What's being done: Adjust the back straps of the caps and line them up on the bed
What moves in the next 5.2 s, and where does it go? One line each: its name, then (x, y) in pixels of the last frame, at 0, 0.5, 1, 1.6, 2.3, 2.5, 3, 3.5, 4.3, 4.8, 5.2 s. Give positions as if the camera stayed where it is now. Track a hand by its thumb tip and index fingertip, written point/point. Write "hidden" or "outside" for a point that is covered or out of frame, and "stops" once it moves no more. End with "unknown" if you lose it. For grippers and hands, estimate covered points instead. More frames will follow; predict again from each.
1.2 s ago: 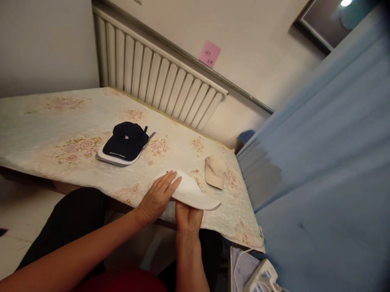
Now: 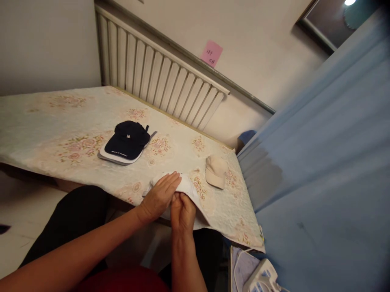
white baseball cap: (187, 187) (185, 188) (182, 185) (183, 185) (178, 188) (175, 192) (173, 196) (170, 199) (185, 186) (181, 187) (186, 189)
left hand: (174, 190)/(183, 179) (174, 189)/(183, 180) (171, 188)/(178, 177) (174, 189)/(181, 179) (167, 186)/(175, 174) (160, 187)/(167, 173) (160, 187)/(167, 175) (166, 187)/(173, 177) (174, 188)/(177, 181) (168, 191)/(174, 180) (171, 194)/(174, 182)
right hand: (181, 192)/(185, 178) (177, 189)/(178, 179) (181, 190)/(179, 180) (187, 185)/(184, 179) (191, 185)/(190, 180) (195, 184)/(194, 178) (193, 185)/(193, 179) (194, 182)/(188, 178) (180, 183)/(177, 180) (193, 183)/(188, 181) (181, 186)/(181, 181)

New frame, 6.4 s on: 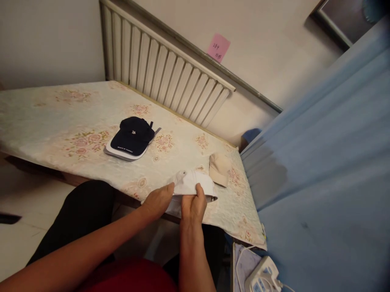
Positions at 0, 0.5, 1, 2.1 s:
right hand: (199, 183)/(201, 174) (190, 185)/(186, 179) (200, 184)/(200, 177) (204, 186)/(199, 177)

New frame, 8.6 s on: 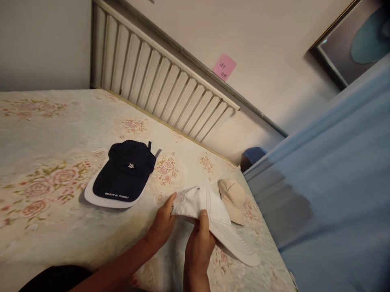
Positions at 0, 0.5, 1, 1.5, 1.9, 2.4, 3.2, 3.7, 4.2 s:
white baseball cap: (211, 214) (207, 211) (202, 204) (204, 208) (201, 208) (194, 208) (194, 209) (199, 215) (199, 214)
left hand: (172, 213)/(176, 193) (176, 211)/(179, 195) (170, 209)/(178, 190) (172, 212)/(180, 194) (172, 208)/(179, 197) (172, 209)/(177, 206) (171, 202)/(173, 203) (175, 207)/(176, 205) (174, 208)/(175, 205)
right hand: (204, 211)/(206, 203) (200, 205)/(202, 200) (215, 206)/(212, 196) (198, 203)/(195, 198) (209, 203)/(208, 202) (206, 199)/(208, 200) (191, 186)/(187, 189) (180, 191)/(176, 200) (176, 193)/(173, 202)

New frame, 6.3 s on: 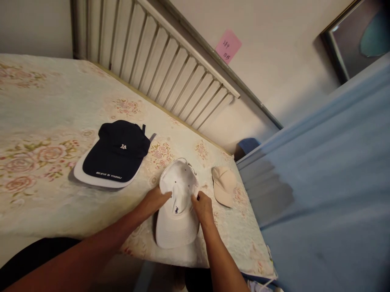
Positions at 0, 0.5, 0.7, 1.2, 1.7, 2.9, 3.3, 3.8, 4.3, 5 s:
right hand: (195, 196)/(195, 201) (192, 197)/(190, 191) (175, 200)/(170, 199) (183, 194)/(183, 186) (194, 200)/(194, 205) (181, 195)/(177, 192) (167, 194)/(162, 186) (171, 197)/(168, 188) (168, 197)/(170, 185) unknown

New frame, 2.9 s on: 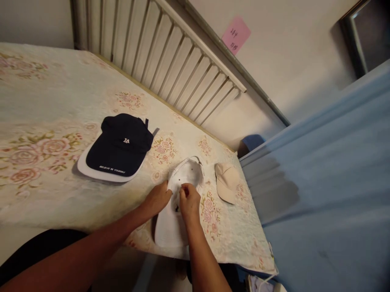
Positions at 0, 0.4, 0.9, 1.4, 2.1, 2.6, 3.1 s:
white baseball cap: (175, 201) (178, 197) (180, 195) (182, 195) (177, 198) (181, 200) (181, 201)
right hand: (184, 191)/(180, 187) (171, 189)/(165, 181) (174, 192)/(171, 183) (171, 192)/(173, 180) unknown

